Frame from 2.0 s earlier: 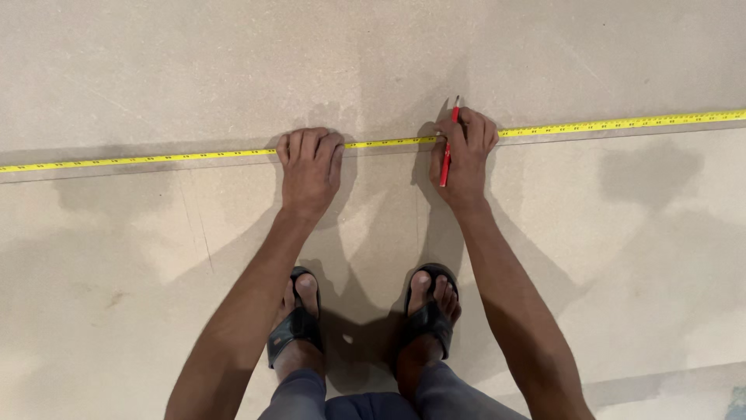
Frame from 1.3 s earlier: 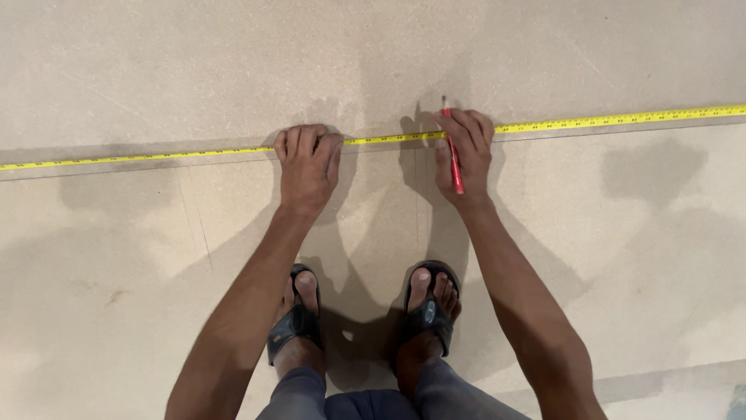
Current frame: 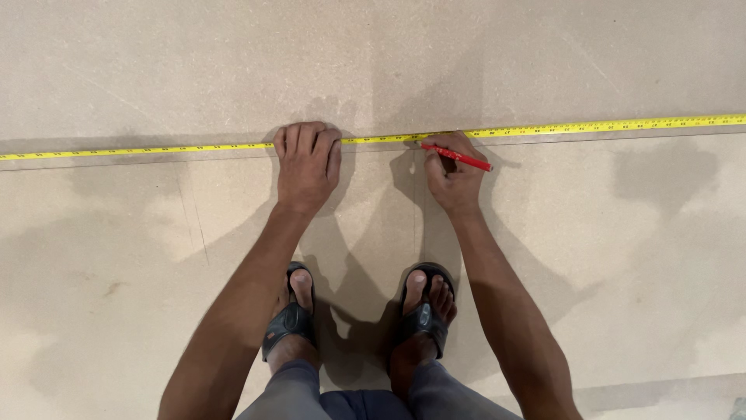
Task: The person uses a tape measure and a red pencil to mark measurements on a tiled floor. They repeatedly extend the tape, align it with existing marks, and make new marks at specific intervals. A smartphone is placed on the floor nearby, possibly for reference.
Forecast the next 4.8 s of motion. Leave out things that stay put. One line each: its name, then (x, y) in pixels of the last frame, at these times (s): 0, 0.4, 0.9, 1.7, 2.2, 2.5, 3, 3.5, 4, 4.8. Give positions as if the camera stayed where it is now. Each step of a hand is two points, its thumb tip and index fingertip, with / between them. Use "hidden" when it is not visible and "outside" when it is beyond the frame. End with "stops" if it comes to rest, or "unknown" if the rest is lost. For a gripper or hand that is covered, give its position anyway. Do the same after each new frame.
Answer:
red pencil: (453, 155) (452, 157) (451, 189) (468, 196) (550, 145) (582, 70) (702, 20) (483, 105) (462, 115) (459, 101)
black smartphone: hidden hidden hidden outside outside outside outside (533, 34) (446, 49) (446, 49)
yellow tape measure: (373, 140) (374, 142) (372, 137) (399, 140) (417, 125) (430, 118) (451, 155) (409, 147) stops
left hand: (338, 146)/(338, 135) (337, 147)/(337, 137) (335, 147)/(334, 135) (339, 150)/(337, 136) (344, 144)/(342, 127) (348, 149)/(342, 132) (357, 181)/(335, 173) (371, 151)/(365, 151) (397, 101)/(400, 86) (392, 105)/(399, 88)
right hand: (433, 151)/(427, 144) (433, 154)/(427, 146) (433, 175)/(424, 162) (457, 182)/(451, 166) (540, 133)/(540, 113) (564, 64)/(583, 45) (650, 28)/outside (436, 121)/(490, 77) (430, 120)/(448, 93) (436, 104)/(442, 90)

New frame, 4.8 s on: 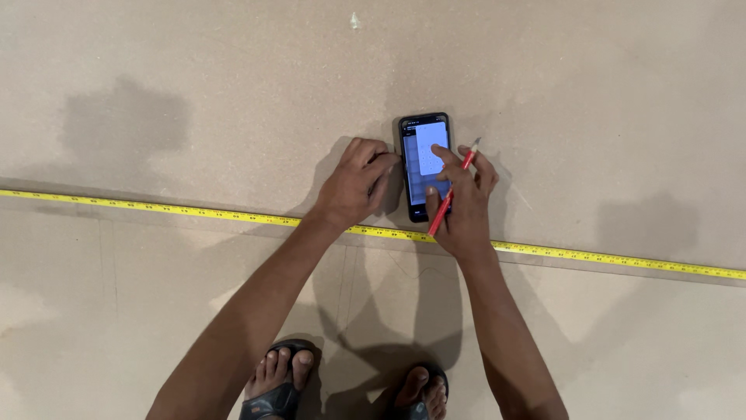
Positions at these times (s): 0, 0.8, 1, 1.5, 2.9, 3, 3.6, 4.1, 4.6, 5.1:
red pencil: (453, 189) (454, 198) (465, 191) (457, 184) (470, 200) (469, 185) (463, 172) (479, 177) (473, 181) (472, 182)
black smartphone: (428, 167) (428, 167) (428, 167) (428, 167) (428, 167) (428, 167) (428, 167) (428, 167) (463, 135) (453, 137)
yellow tape measure: (379, 232) (379, 232) (379, 232) (379, 232) (379, 232) (379, 232) (402, 203) stops
left hand: (385, 175)/(396, 160) (383, 176)/(395, 161) (384, 176)/(396, 163) (385, 177)/(396, 165) (361, 173)/(370, 159) (365, 187)/(371, 171) (370, 199)/(374, 172) stops
right hand: (430, 187)/(439, 175) (440, 197)/(444, 185) (446, 191)/(451, 173) (442, 186)/(446, 170) (456, 196)/(460, 171) (456, 186)/(460, 152) (455, 179)/(456, 139) (438, 178)/(485, 146) (416, 204)/(473, 155) (415, 204)/(469, 155)

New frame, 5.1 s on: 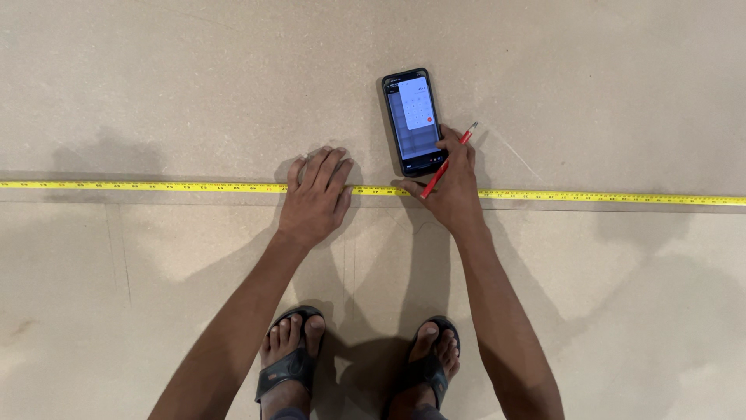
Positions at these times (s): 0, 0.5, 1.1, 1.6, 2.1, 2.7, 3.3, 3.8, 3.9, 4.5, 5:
red pencil: (449, 161) (447, 162) (454, 169) (469, 189) (467, 186) (448, 190) (441, 188) (437, 190) (438, 188) (481, 195) (477, 192)
black smartphone: (414, 121) (413, 122) (463, 84) stops
yellow tape measure: (378, 190) (373, 189) (371, 190) (395, 185) (395, 184) (440, 180) (483, 181) (477, 185) (477, 184) (413, 195) (405, 191)
left hand: (349, 192)/(348, 162) (349, 192)/(349, 163) (340, 191)/(343, 163) (329, 182)/(330, 167) (328, 184)/(329, 172) (318, 187)/(316, 176) (312, 191)/(311, 186) (306, 193)/(307, 184) (307, 193)/(307, 185) (343, 193)/(348, 180) (343, 190)/(346, 179)
right hand: (397, 190)/(442, 134) (403, 186)/(440, 139) (422, 173)/(446, 141) (455, 187)/(457, 175) (458, 185)/(453, 175) (444, 201)/(441, 175) (436, 195)/(437, 180) (433, 196)/(437, 181) (433, 196)/(436, 180) (471, 195)/(469, 183) (467, 193)/(466, 181)

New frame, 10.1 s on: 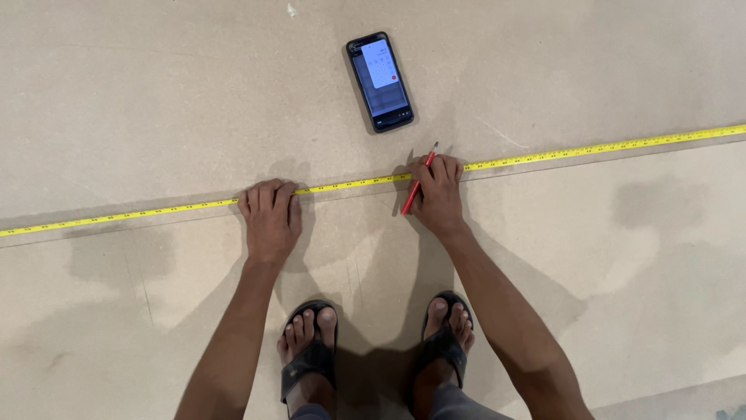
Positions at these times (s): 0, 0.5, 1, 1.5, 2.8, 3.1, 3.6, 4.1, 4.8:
red pencil: (420, 178) (417, 179) (416, 180) (426, 204) (446, 245) (442, 221) (445, 218) (450, 216) (438, 219)
yellow tape measure: (354, 183) (348, 184) (350, 184) (354, 197) (398, 182) stops
left hand: (296, 200)/(292, 184) (291, 200)/(289, 184) (291, 200)/(289, 185) (297, 220)/(295, 203) (390, 220)/(399, 190) (401, 213)/(411, 182) (400, 214)/(412, 181) (399, 213)/(415, 182) (393, 213)/(410, 182)
right hand: (415, 184)/(410, 167) (414, 187)/(408, 169) (413, 190)/(409, 171) (421, 177)/(426, 176) (437, 247)/(447, 218) (434, 229)/(445, 210) (431, 227)/(443, 202) (433, 229)/(447, 201) (425, 230)/(439, 203)

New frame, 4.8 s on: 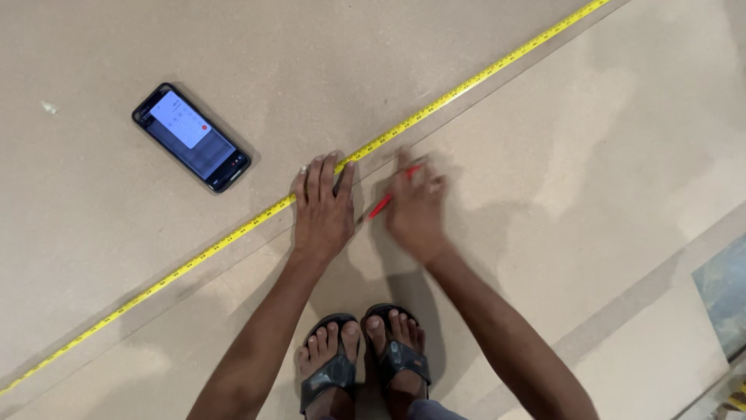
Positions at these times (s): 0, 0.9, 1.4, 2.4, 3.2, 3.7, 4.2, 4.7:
red pencil: (397, 190) (510, 201) (636, 213) (446, 132) (467, 113) (479, 117) (625, 86) (630, 135)
yellow tape measure: (340, 167) (360, 178) (401, 140) (357, 139) (354, 140) (359, 146) (432, 173) (432, 173)
left hand: (347, 203)/(348, 166) (350, 221)/(350, 189) (367, 173)/(375, 161) (377, 171)/(372, 135) (373, 172)/(367, 135) (382, 170)/(376, 134) (498, 184)/(493, 146) (481, 243)/(476, 205)
right hand: (390, 206)/(391, 173) (639, 271)/(597, 268) (612, 196)/(582, 204) (434, 143)/(451, 105) (453, 125)/(462, 89) (464, 114)/(469, 89) (616, 82)/(624, 50) (605, 133)/(617, 109)

